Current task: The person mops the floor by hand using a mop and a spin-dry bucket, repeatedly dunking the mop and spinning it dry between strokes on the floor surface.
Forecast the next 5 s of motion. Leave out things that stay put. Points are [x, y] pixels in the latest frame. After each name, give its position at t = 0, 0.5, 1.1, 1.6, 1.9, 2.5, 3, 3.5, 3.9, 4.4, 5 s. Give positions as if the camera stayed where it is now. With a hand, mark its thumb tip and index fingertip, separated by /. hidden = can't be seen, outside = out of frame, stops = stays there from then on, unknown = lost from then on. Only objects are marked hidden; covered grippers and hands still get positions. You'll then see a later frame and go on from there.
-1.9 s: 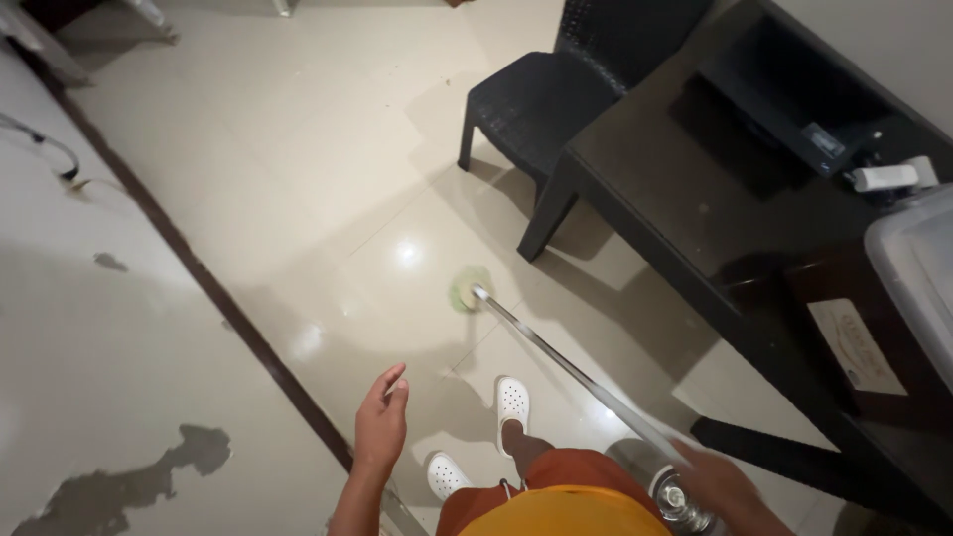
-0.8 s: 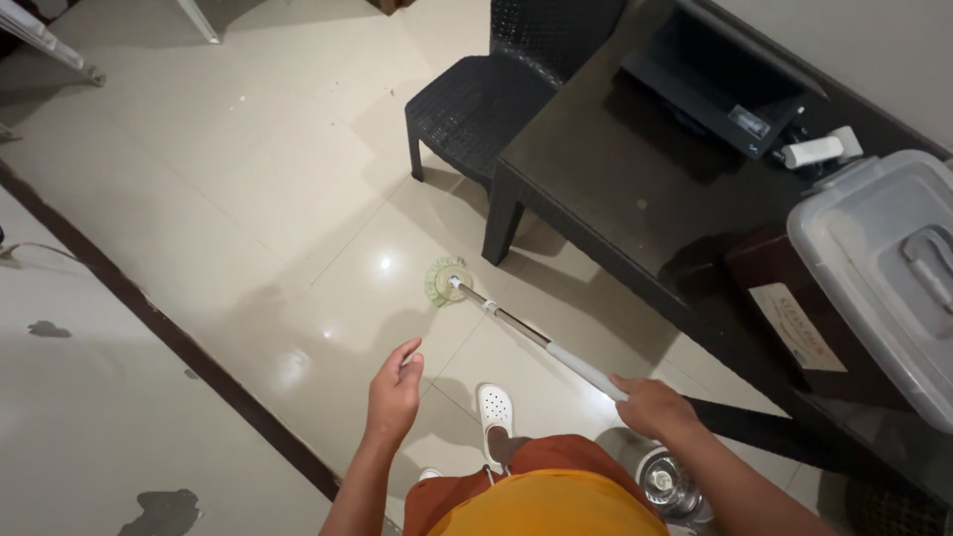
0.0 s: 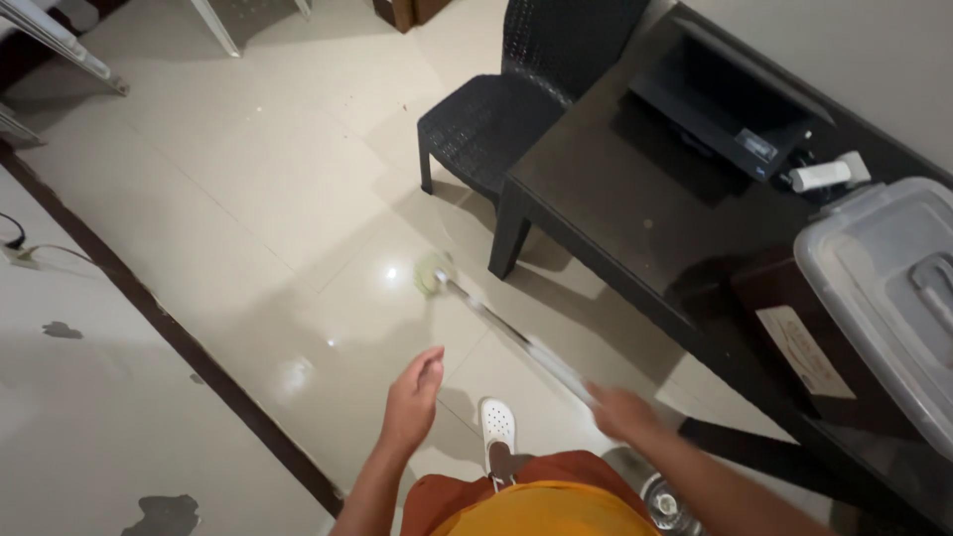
spin mop with green head and metal handle: [494, 319] [493, 304] [533, 338] [498, 310] [469, 287] [530, 324] [488, 286] [544, 340] [482, 258] [513, 299] [525, 312]
left hand: [436, 364]/[439, 348] [433, 369]/[438, 356] [409, 387]/[414, 372] [412, 365]/[418, 350] [426, 357]/[431, 340] [416, 360]/[420, 346] [431, 354]/[434, 339] [419, 366]/[422, 351] [407, 378]/[411, 360] [390, 405]/[393, 389] [388, 424]/[391, 407]
right hand: [600, 403]/[592, 381] [576, 369]/[566, 352] [639, 412]/[633, 386] [572, 377]/[571, 352] [541, 343]/[538, 326] [638, 390]/[630, 374] [580, 347]/[575, 327] [649, 418]/[648, 400] [558, 312]/[544, 293] [585, 380]/[577, 357] [618, 397]/[606, 369]

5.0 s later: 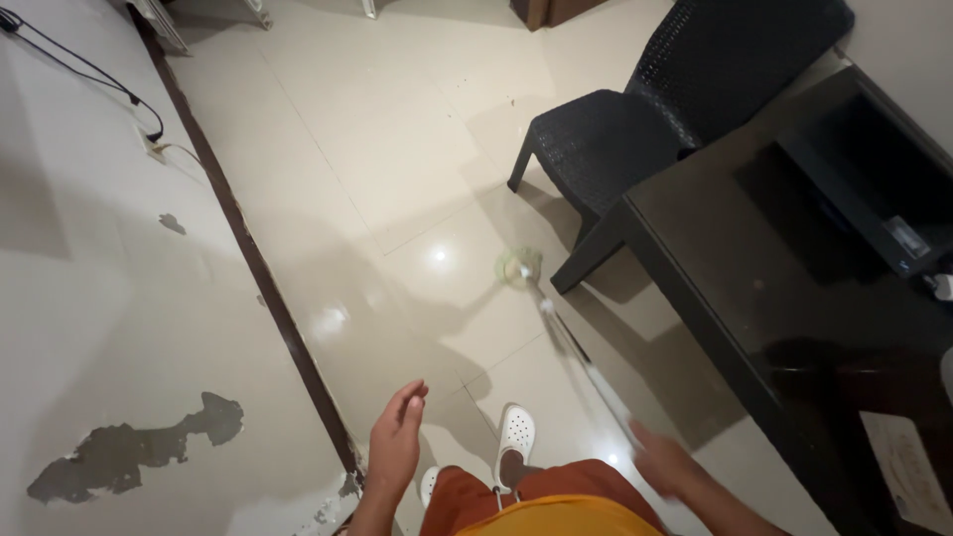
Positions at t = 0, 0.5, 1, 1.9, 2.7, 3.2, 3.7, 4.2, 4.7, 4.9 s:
spin mop with green head and metal handle: [566, 332] [510, 260] [572, 379] [509, 367] [477, 389] [488, 437] [463, 443] [412, 432] [387, 443] [381, 445]
left hand: [415, 397]/[420, 382] [419, 398]/[423, 384] [414, 412]/[420, 397] [385, 520]/[389, 495] outside/[386, 530] outside outside outside outside/[406, 518] outside
right hand: [639, 445]/[632, 414] [561, 334]/[555, 314] [685, 512]/[682, 482] [600, 455]/[593, 431] [556, 459]/[543, 429] [603, 515]/[575, 476] [576, 517]/[549, 485] [485, 500]/[486, 483] outside [481, 520]/[467, 502]

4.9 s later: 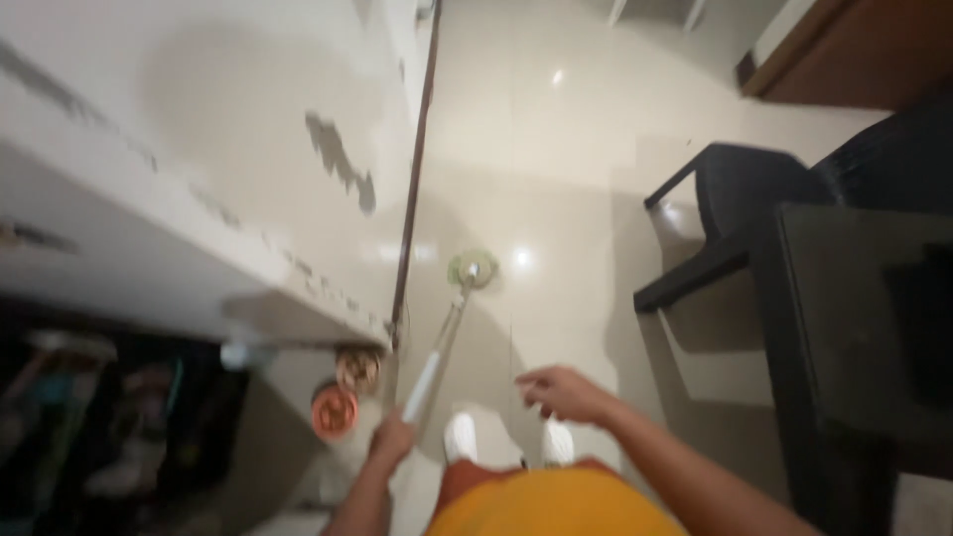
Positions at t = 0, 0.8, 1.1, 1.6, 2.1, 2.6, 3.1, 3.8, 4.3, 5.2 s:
spin mop with green head and metal handle: [447, 328] [419, 396] [410, 369] [402, 510] [389, 455] outside [391, 459] outside outside outside
left hand: [411, 424]/[405, 407] [396, 513]/[392, 508] [392, 479]/[389, 469] outside outside outside outside outside outside outside
right hand: [528, 391]/[517, 381] [597, 397]/[584, 387] [591, 412]/[578, 399] [571, 433]/[560, 422] [521, 458]/[511, 445] [508, 474]/[502, 459] [460, 506]/[450, 484] outside/[496, 522] outside outside

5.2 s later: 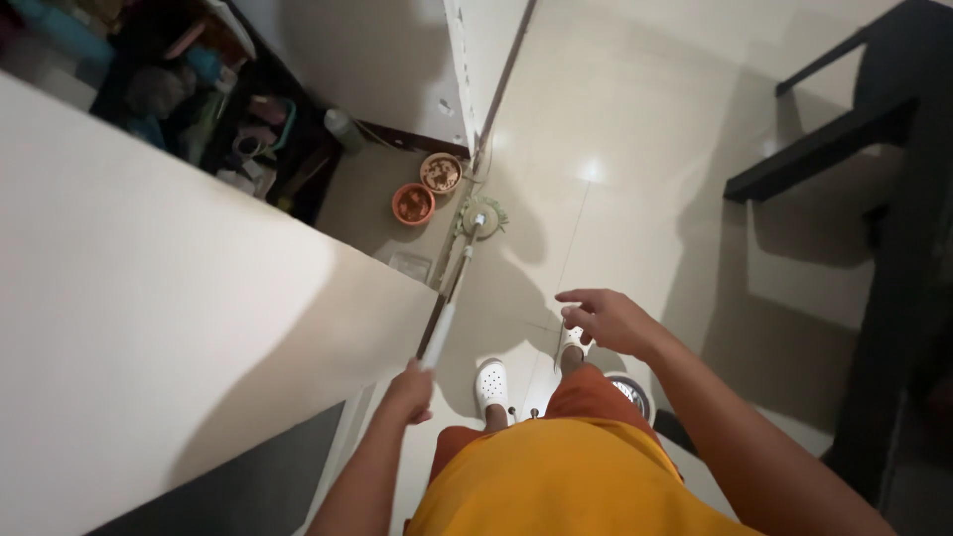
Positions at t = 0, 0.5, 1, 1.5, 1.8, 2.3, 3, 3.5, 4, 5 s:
spin mop with green head and metal handle: [460, 274] [451, 340] [515, 235] [471, 337] [516, 271] [515, 293] [584, 269] [596, 340] [586, 282] [640, 357]
left hand: [422, 375]/[416, 364] [396, 460]/[391, 427] [481, 315]/[480, 292] [407, 452]/[403, 420] [473, 362]/[467, 335] [450, 391]/[446, 362] [592, 341]/[600, 350] [449, 327]/[458, 322] [494, 314]/[504, 308] [505, 356]/[513, 346]
right hand: [569, 310]/[560, 298] [623, 341]/[617, 327] [624, 369]/[617, 349] [626, 359]/[617, 344] [603, 359]/[594, 341] [626, 377]/[617, 361] [599, 335]/[600, 327] [642, 466]/[649, 438] [620, 371]/[625, 361] [703, 451]/[712, 443]

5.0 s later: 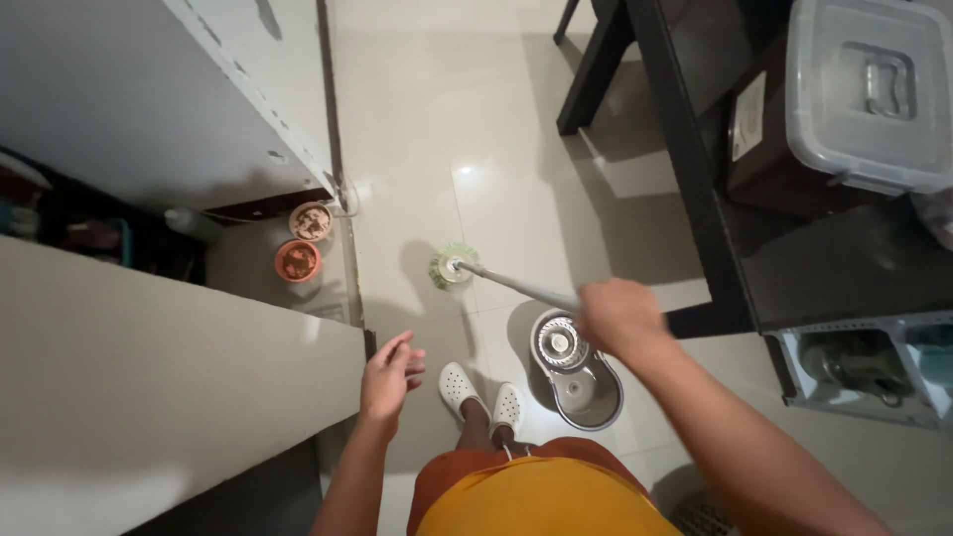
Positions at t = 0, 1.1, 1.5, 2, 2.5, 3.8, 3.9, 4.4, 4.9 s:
spin mop with green head and metal handle: [503, 280] [487, 249] [475, 271] [467, 290] [464, 264] [504, 326] [497, 301] [494, 273] [504, 310]
left hand: [402, 347]/[410, 336] [396, 272]/[407, 269] [400, 238]/[412, 238] [398, 235]/[410, 237] [381, 228]/[394, 229] [378, 229]/[390, 233] [378, 229]/[390, 232] [377, 228]/[390, 231] [391, 240]/[403, 244]
right hand: [586, 321]/[591, 312] [551, 332]/[559, 320] [540, 390]/[547, 364] [530, 409]/[538, 390] [527, 376]/[527, 357] [551, 465]/[558, 439] [539, 427]/[547, 404] [532, 393]/[540, 379] [532, 444]/[541, 416]

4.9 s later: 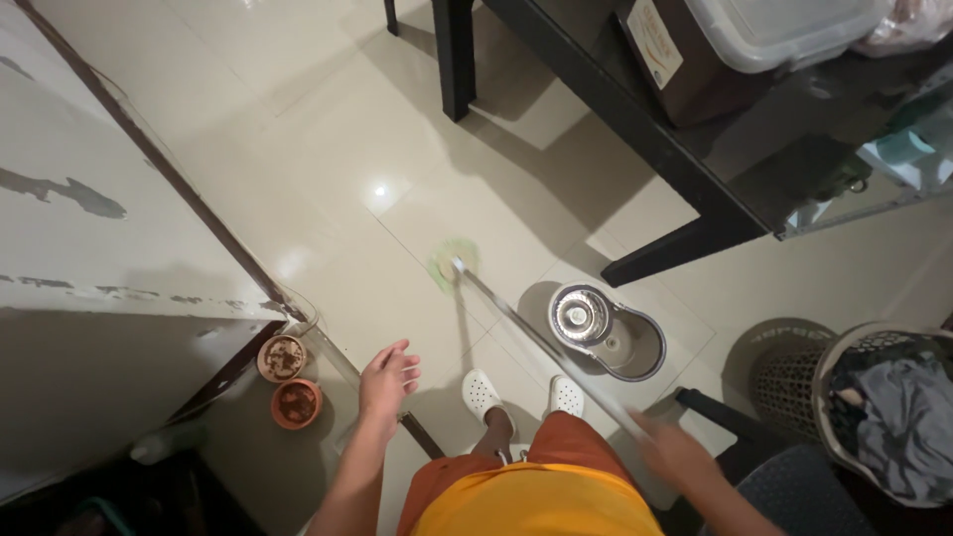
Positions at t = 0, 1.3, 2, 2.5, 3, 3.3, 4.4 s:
spin mop with green head and metal handle: [530, 331] [460, 207] [576, 289] [507, 191] [620, 275] [538, 205] [576, 203]
left hand: [398, 352]/[408, 344] [381, 318]/[392, 314] [430, 282]/[439, 276] [421, 281]/[428, 275] [431, 283]/[438, 279] [434, 274]/[440, 270] [442, 277]/[449, 273]
right hand: [639, 434]/[627, 402] [539, 259]/[531, 244] [699, 379]/[686, 359] [594, 254]/[589, 239] [766, 352]/[749, 334] [612, 272]/[616, 261] [649, 280]/[651, 265]

